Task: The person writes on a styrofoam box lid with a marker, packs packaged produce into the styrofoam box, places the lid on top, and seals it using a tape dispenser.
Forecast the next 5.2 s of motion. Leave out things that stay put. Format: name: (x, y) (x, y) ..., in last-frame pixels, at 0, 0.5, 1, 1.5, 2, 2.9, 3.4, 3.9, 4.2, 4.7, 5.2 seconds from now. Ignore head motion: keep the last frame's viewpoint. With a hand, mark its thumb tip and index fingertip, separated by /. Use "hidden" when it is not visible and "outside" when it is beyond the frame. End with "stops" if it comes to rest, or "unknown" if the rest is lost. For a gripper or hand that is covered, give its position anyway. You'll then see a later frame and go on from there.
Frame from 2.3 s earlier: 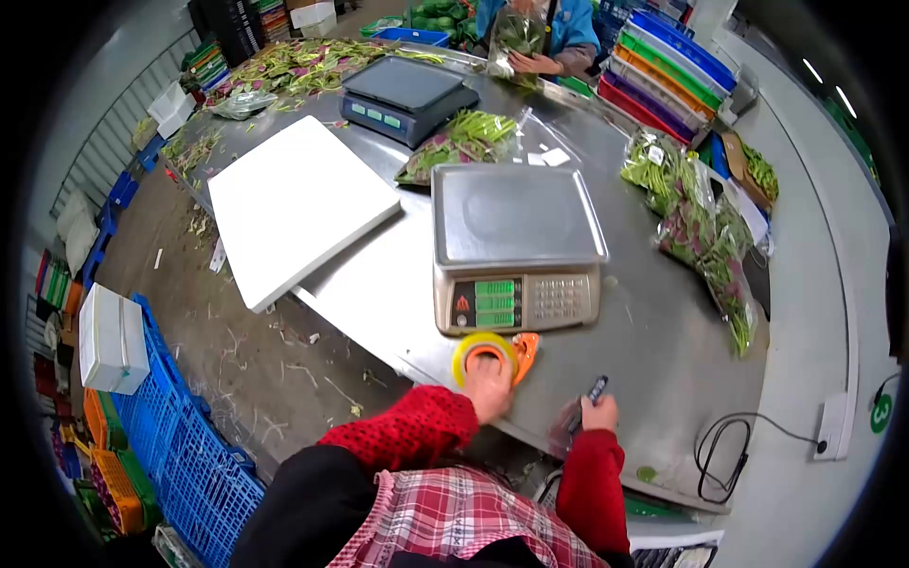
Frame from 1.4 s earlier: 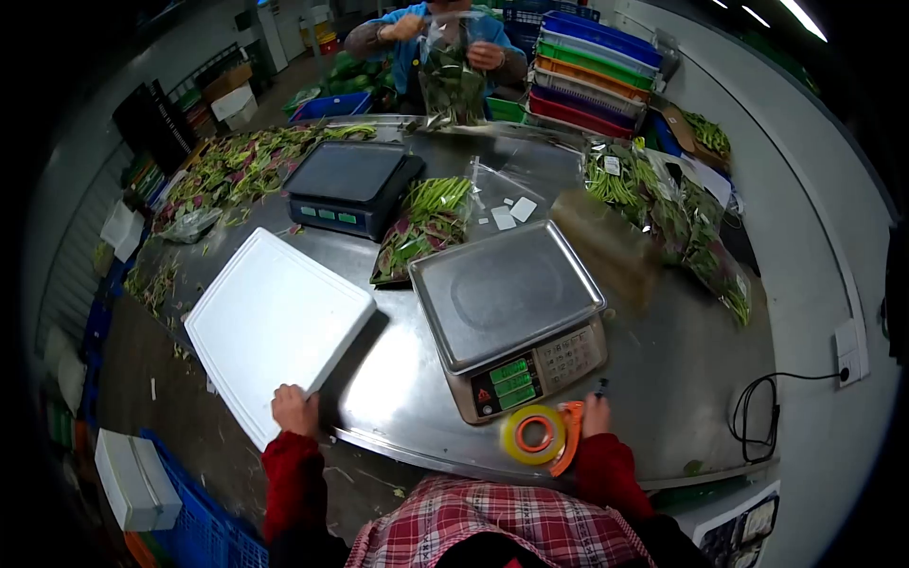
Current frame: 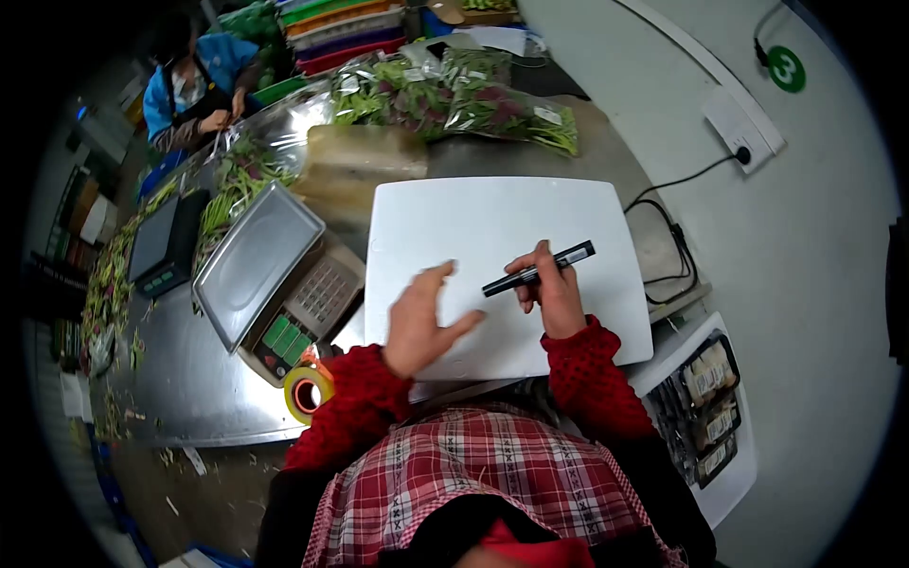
black marker pen: (540, 268) (562, 163) (452, 195) (446, 194) (446, 193) (467, 185) (458, 195) (470, 194) (465, 200) (454, 204) (446, 206)
black marker cap: (497, 287) (419, 342) (403, 279) stops
left hand: (466, 306)/(442, 269) (427, 351)/(421, 362) (406, 287)/(400, 272) stops
right hand: (548, 242)/(514, 276) (560, 144)/(538, 170) (431, 194)/(438, 193) (428, 194)/(435, 193) (425, 196)/(432, 197) (447, 186)/(453, 189) (442, 193)/(448, 195) (449, 194)/(455, 196) (445, 199)/(452, 201) (433, 205)/(438, 206) (424, 209)/(432, 210)

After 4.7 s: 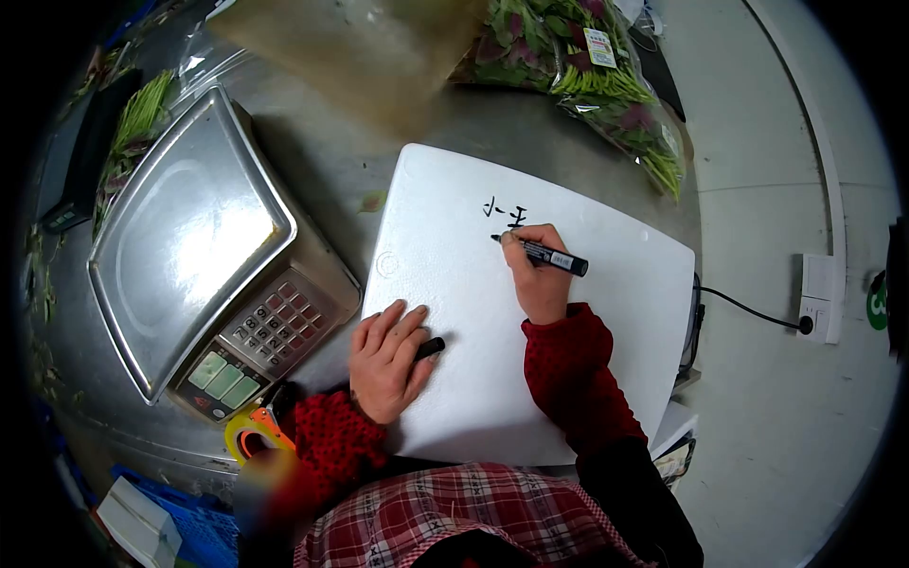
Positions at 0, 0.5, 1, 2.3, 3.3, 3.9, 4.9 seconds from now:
white styrofoam box lid: (520, 305) (520, 305) (520, 305) (520, 305) (520, 305) (524, 317) (547, 301)
black marker pen: (544, 254) (529, 249) (518, 274) (561, 265) (549, 283) (577, 310) (601, 517)
left hand: (427, 355)/(422, 335) (425, 354)/(418, 332) (424, 354)/(417, 331) (426, 352)/(419, 331) (427, 352)/(418, 331) (424, 353)/(424, 332) (455, 371)/(451, 339)
right hand: (507, 237)/(515, 241) (489, 234)/(500, 240) (485, 247)/(497, 252) (526, 245)/(537, 253) (515, 261)/(530, 272) (543, 285)/(556, 286) (601, 510)/(615, 510)

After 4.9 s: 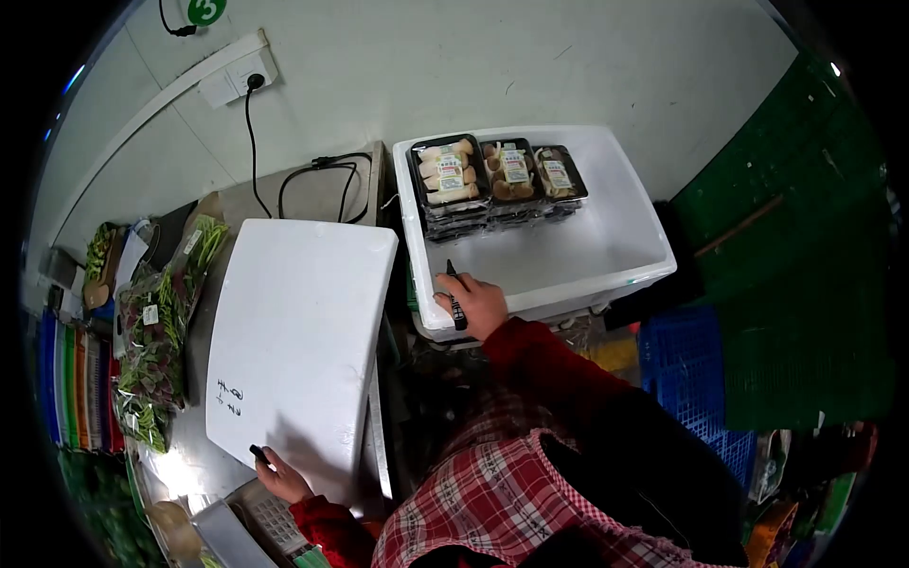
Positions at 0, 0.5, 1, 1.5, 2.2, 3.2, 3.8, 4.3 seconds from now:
white styrofoam box lid: (295, 348) (308, 353) (311, 348) (315, 371) (345, 385) (361, 387) (341, 383) (332, 379)
black marker pen: (454, 295) (464, 308) (531, 185) (548, 191) (544, 197) (540, 201) (540, 189) (542, 198)
black marker cap: (260, 454) (367, 449) (369, 451) (354, 453) hidden hidden hidden hidden
left hand: (269, 450)/(261, 446) (377, 447)/(359, 446) (374, 448)/(364, 454) (362, 450)/(358, 459) (367, 443)/(358, 452) (384, 441)/(377, 450) (373, 452)/(366, 464) (368, 454)/(362, 465)
right hand: (441, 299)/(442, 281) (457, 308)/(451, 293) (533, 195)/(522, 188) (537, 202)/(533, 184) (542, 200)/(532, 197) (539, 220)/(529, 205) (539, 195)/(528, 193) (540, 216)/(531, 200)

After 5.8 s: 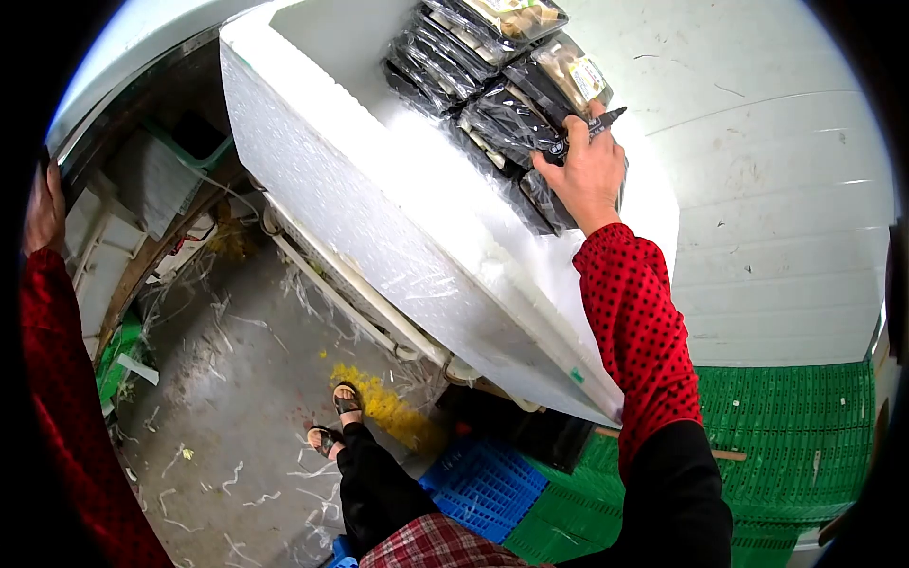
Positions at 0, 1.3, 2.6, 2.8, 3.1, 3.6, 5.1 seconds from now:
white styrofoam box lid: (121, 45) (162, 37) (156, 50) stops

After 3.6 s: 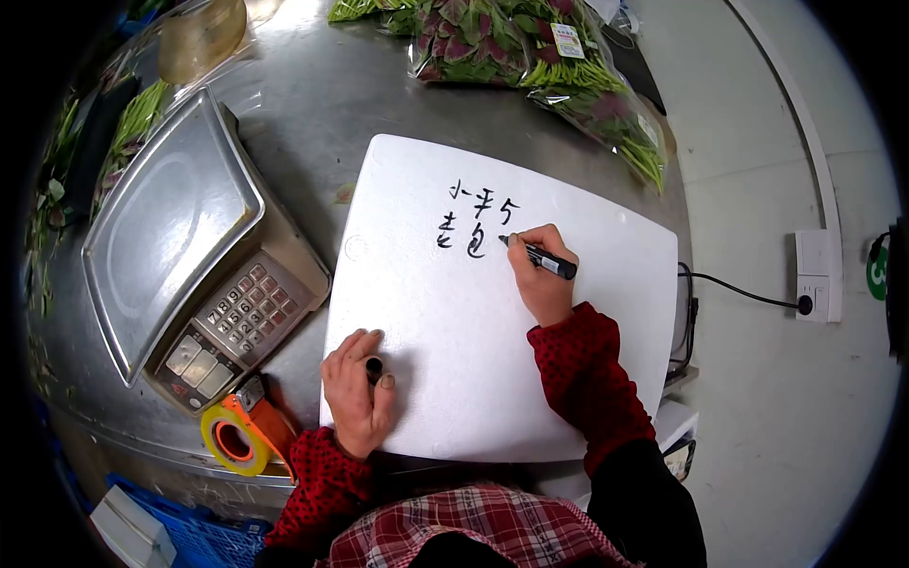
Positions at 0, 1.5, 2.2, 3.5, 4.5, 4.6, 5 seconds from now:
black marker pen: (543, 258) (466, 310) (492, 300) (517, 306) (518, 345) (524, 323) (485, 299)
right hand: (515, 238)/(526, 247) (436, 290)/(448, 294) (455, 281)/(468, 288) (489, 283)/(502, 293) (489, 314)/(500, 323) (491, 298)/(502, 307) (454, 281)/(467, 286)

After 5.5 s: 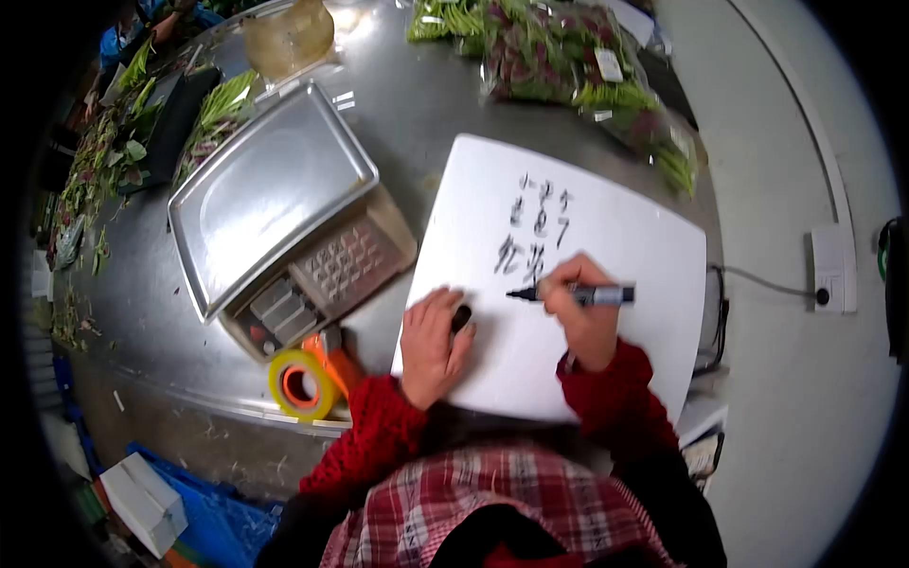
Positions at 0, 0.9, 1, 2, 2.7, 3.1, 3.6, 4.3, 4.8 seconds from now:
white styrofoam box lid: (551, 284) (551, 284) (551, 284) (558, 285) (568, 261) (535, 267) (527, 290) (528, 217) (522, 224)
black marker pen: (578, 294) (537, 396) (568, 406) (697, 348) (726, 294) (684, 291) (617, 333) (598, 348) (591, 346)
orange tape dispenser with yellow tape roll: (311, 378) (311, 378) (311, 378) (305, 392) (242, 403) (189, 419) (194, 425) hidden hidden
black marker cap: (460, 317) (500, 425) (522, 430) hidden hidden hidden hidden hidden (582, 338)
left hand: (471, 328)/(462, 304) (507, 433)/(492, 428) (523, 439)/(505, 432) (348, 401)/(303, 375) (258, 412)/(241, 388) (224, 406)/(209, 394) (358, 357)/(331, 318) (516, 381)/(518, 334) (582, 333)/(576, 309)
right hand: (537, 286)/(547, 288) (495, 413)/(489, 419) (526, 418)/(514, 426) (681, 354)/(687, 349) (708, 303)/(714, 294) (673, 307)/(688, 296) (619, 347)/(630, 334) (594, 362)/(613, 349) (781, 559)/(800, 540)

